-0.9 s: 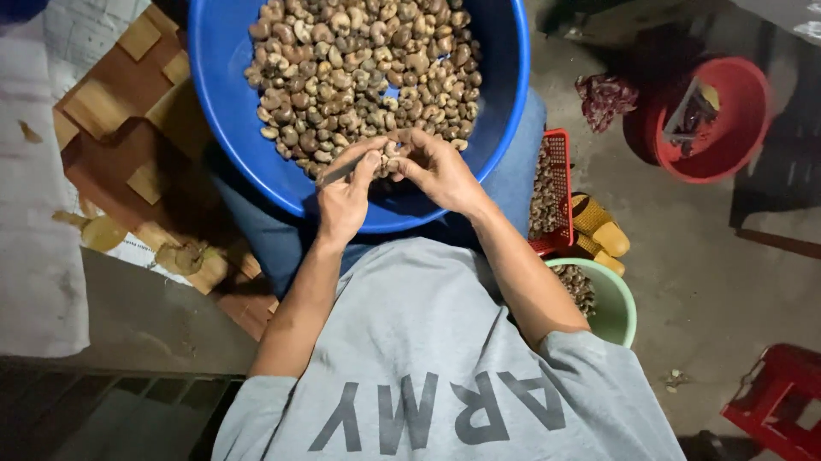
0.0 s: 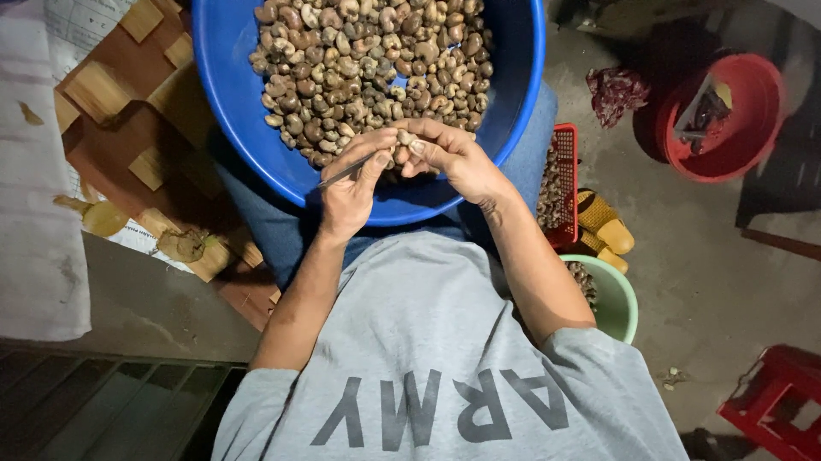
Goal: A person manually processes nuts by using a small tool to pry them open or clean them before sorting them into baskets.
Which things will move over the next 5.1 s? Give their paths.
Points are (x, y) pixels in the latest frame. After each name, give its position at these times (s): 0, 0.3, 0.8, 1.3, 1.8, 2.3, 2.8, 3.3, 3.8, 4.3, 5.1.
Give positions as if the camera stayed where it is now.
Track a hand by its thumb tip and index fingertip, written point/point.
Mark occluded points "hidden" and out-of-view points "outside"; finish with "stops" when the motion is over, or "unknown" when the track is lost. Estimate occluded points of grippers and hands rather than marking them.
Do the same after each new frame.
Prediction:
small metal knife: (346, 172) (350, 164) (357, 154) (352, 154) (353, 152) (358, 158) (358, 164) stops
pale cashew nut: (407, 143) (521, 160) hidden hidden hidden hidden hidden hidden hidden hidden hidden
right hand: (418, 143)/(398, 126) (518, 159)/(515, 132) (582, 279)/(590, 275) (491, 152)/(478, 123) (430, 136)/(425, 123) (415, 139)/(404, 108) (402, 147)/(402, 118) (399, 152)/(402, 122) (399, 153)/(401, 122) (400, 149)/(405, 119) (408, 144)/(403, 108)

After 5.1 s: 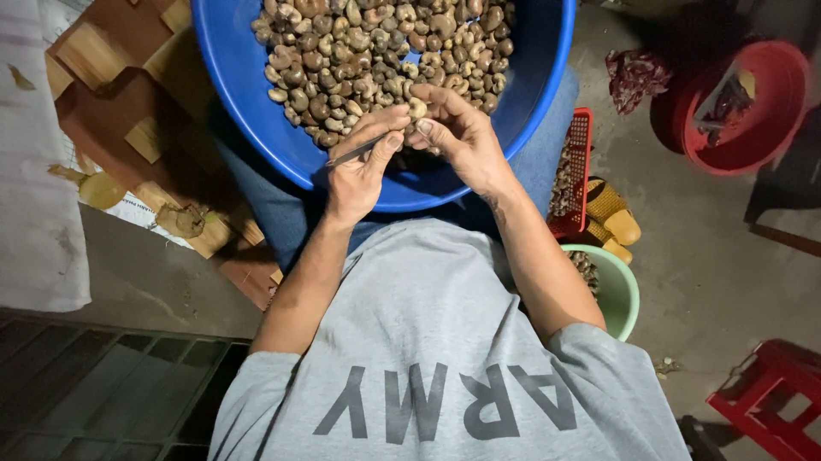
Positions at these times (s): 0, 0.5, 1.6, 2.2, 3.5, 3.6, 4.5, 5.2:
small metal knife: (361, 149) (358, 153) (357, 151) (357, 150) (356, 142) (359, 141) (343, 132) (355, 136)
tan cashew nut: (417, 110) (419, 114) (412, 126) (410, 123) hidden hidden hidden hidden
left hand: (401, 139)/(406, 123) (395, 132)/(405, 117) (394, 131)/(403, 116) (394, 135)/(403, 120) (389, 127)/(398, 113) (390, 126)/(399, 113) (363, 119)/(374, 95) (378, 124)/(391, 103)
right hand: (420, 128)/(415, 89) (419, 128)/(412, 99) (412, 132)/(402, 116) (423, 128)/(403, 107) (582, 175)/(576, 176) (563, 211)/(563, 219) (408, 123)/(412, 110) (427, 106)/(413, 86)

